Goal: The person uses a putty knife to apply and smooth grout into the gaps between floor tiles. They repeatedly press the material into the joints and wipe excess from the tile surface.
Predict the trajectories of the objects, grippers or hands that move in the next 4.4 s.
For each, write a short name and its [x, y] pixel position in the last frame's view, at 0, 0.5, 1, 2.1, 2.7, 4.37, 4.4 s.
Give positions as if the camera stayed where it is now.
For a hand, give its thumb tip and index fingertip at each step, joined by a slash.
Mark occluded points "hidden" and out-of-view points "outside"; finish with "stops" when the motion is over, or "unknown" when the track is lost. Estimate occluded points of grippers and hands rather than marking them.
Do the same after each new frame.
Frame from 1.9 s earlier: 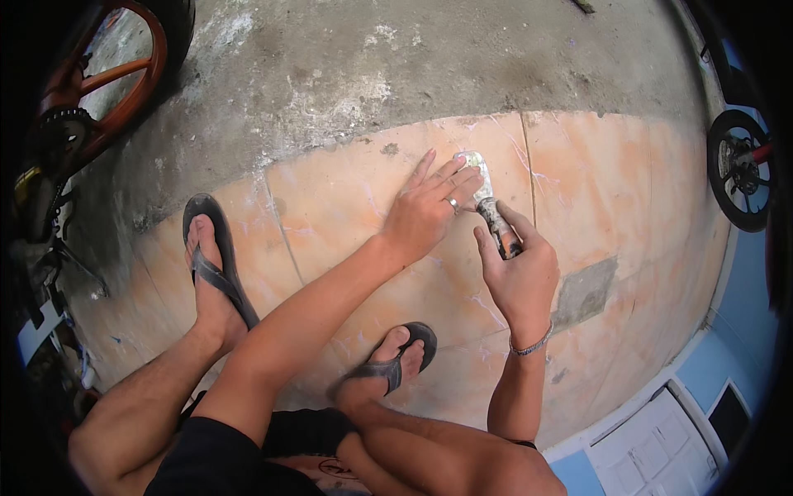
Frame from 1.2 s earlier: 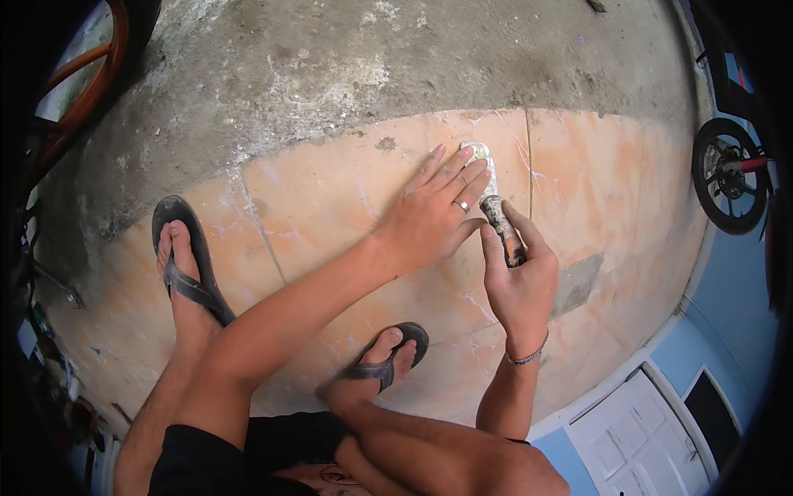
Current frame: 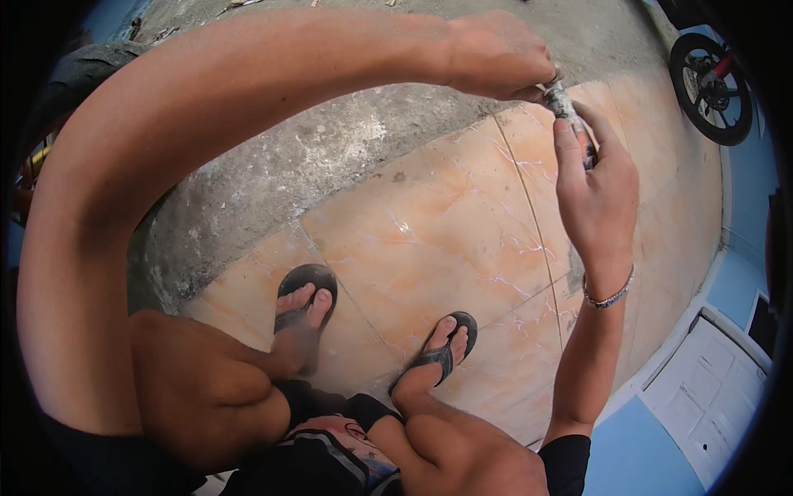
paint-stained putty knife with black handle: [556, 94] [513, 285] [494, 331] [494, 302] [495, 303] [468, 231] [457, 220]
left hand: [532, 100]/[523, 80] [502, 292]/[508, 275] [485, 341]/[489, 329] [483, 308]/[484, 295] [486, 310]/[485, 298] [464, 244]/[458, 228] [458, 238]/[452, 221]
right hand: [561, 130]/[573, 115] [525, 291]/[536, 284] [507, 342]/[508, 339] [505, 308]/[508, 308] [507, 309]/[509, 311] [478, 228]/[485, 237] [471, 221]/[478, 229]

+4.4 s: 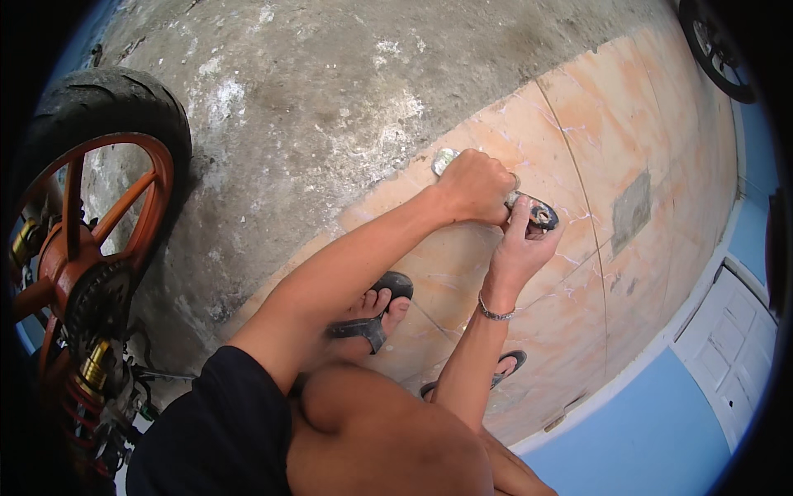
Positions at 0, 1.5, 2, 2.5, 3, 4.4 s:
paint-stained putty knife with black handle: [508, 196] [540, 195] [550, 196] [544, 175] [530, 205] [504, 168]
left hand: [509, 214]/[500, 196] [532, 210]/[525, 191] [536, 200]/[531, 184] [532, 191]/[529, 175] [512, 210]/[511, 197] [485, 179]/[504, 152]
right hand: [526, 198]/[533, 206] [557, 198]/[563, 203] [562, 193]/[566, 202] [560, 184]/[562, 193] [542, 204]/[547, 224] [482, 193]/[491, 183]

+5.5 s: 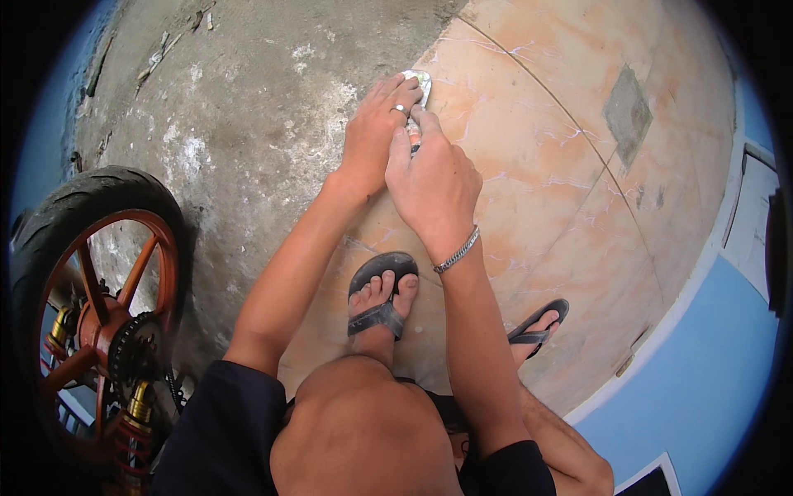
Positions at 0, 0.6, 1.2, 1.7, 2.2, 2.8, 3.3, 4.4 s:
paint-stained putty knife with black handle: [415, 117] [455, 185] [525, 256] [597, 365] [590, 346] [592, 342] [482, 333] [516, 357]
left hand: [421, 132]/[419, 98] [455, 182]/[461, 151] [459, 267]/[475, 224] [477, 214]/[496, 183] [510, 262]/[530, 231] [487, 286]/[517, 281] [511, 163]/[516, 156] [427, 363]/[429, 348]
right hand: [397, 148]/[415, 127] [445, 202]/[461, 181] [516, 289]/[531, 266] [604, 374]/[588, 365] [595, 352]/[579, 348] [582, 359]/[571, 353] [475, 352]/[483, 340] [503, 373]/[517, 363]

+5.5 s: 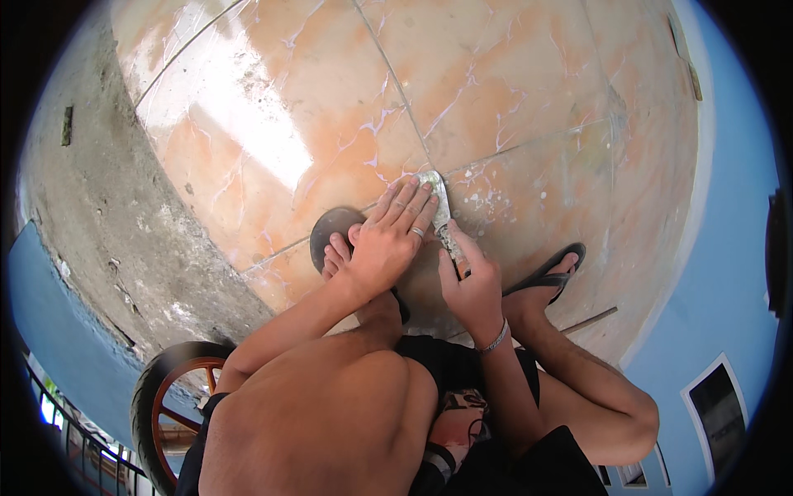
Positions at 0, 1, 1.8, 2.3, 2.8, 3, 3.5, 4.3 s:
paint-stained putty knife with black handle: [444, 227] [466, 210] [447, 185] [451, 185] [447, 152] [478, 190] [532, 172] outside
left hand: [421, 226]/[430, 189] [439, 249]/[418, 252] [417, 221]/[402, 238] [408, 212]/[395, 232] [396, 186]/[396, 183] [305, 49]/[269, 31] [449, 238]/[458, 214] [469, 259]/[458, 257]
right hand: [442, 248]/[448, 222] [473, 234]/[482, 210] [448, 208]/[459, 182] [455, 211]/[463, 182] [451, 184]/[460, 147] [478, 226]/[490, 195] [525, 205]/[538, 185] [378, 20]/outside

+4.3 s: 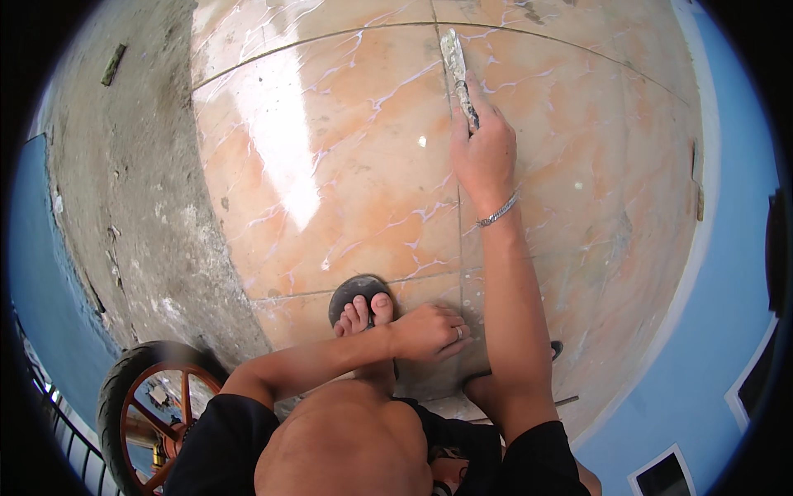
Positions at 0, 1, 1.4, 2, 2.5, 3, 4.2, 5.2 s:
paint-stained putty knife with black handle: [460, 81] [596, 321] [668, 411] [653, 489] [639, 492] [691, 408] [612, 347] [525, 373]
left hand: [466, 342]/[456, 337] [446, 65]/[435, 26] [458, 248]/[479, 242] [548, 317]/[552, 301] [575, 130]/[574, 105] [520, 352]/[508, 347] [476, 350]/[488, 322] [593, 449]/[597, 437]
right hand: [458, 111]/[470, 75] [578, 342]/[603, 323] [656, 436]/[664, 421] outside outside [686, 420]/[686, 408] [609, 364]/[605, 356] [521, 389]/[525, 361]

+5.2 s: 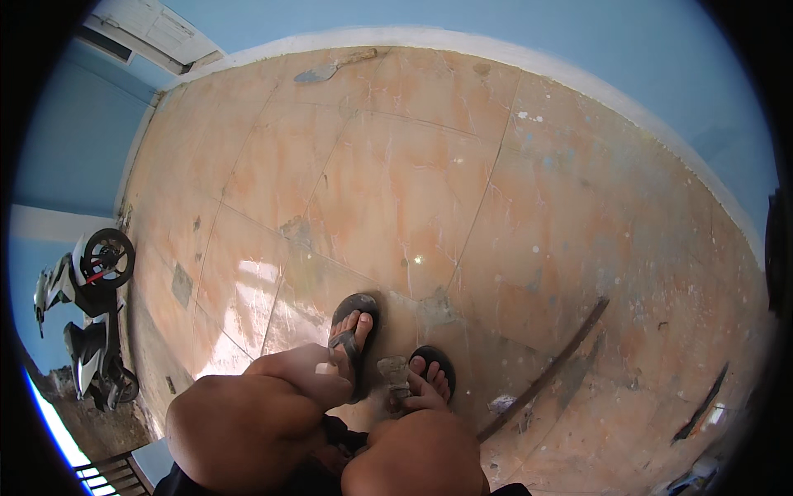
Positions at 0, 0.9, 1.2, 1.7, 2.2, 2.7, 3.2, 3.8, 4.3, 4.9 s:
paint-stained putty knife with black handle: [398, 386] [472, 398] [470, 383] [451, 384] [440, 400] [434, 366] [545, 187] [498, 132] [462, 120] [509, 139]
left hand: [320, 438]/[328, 418] [448, 340]/[464, 322] [328, 176]/[320, 159] [458, 263]/[466, 250] [467, 173]/[463, 143] [409, 135]/[396, 115] [437, 165]/[430, 180] [434, 171]/[429, 178] stops
right hand: [401, 403]/[390, 374] [457, 418]/[461, 396] [452, 408]/[450, 394] [456, 415]/[438, 388] [445, 416]/[419, 399] [449, 390]/[422, 369] [557, 200]/[555, 185] [504, 137]/[502, 124] [471, 127]/[468, 116] [516, 145]/[516, 135]

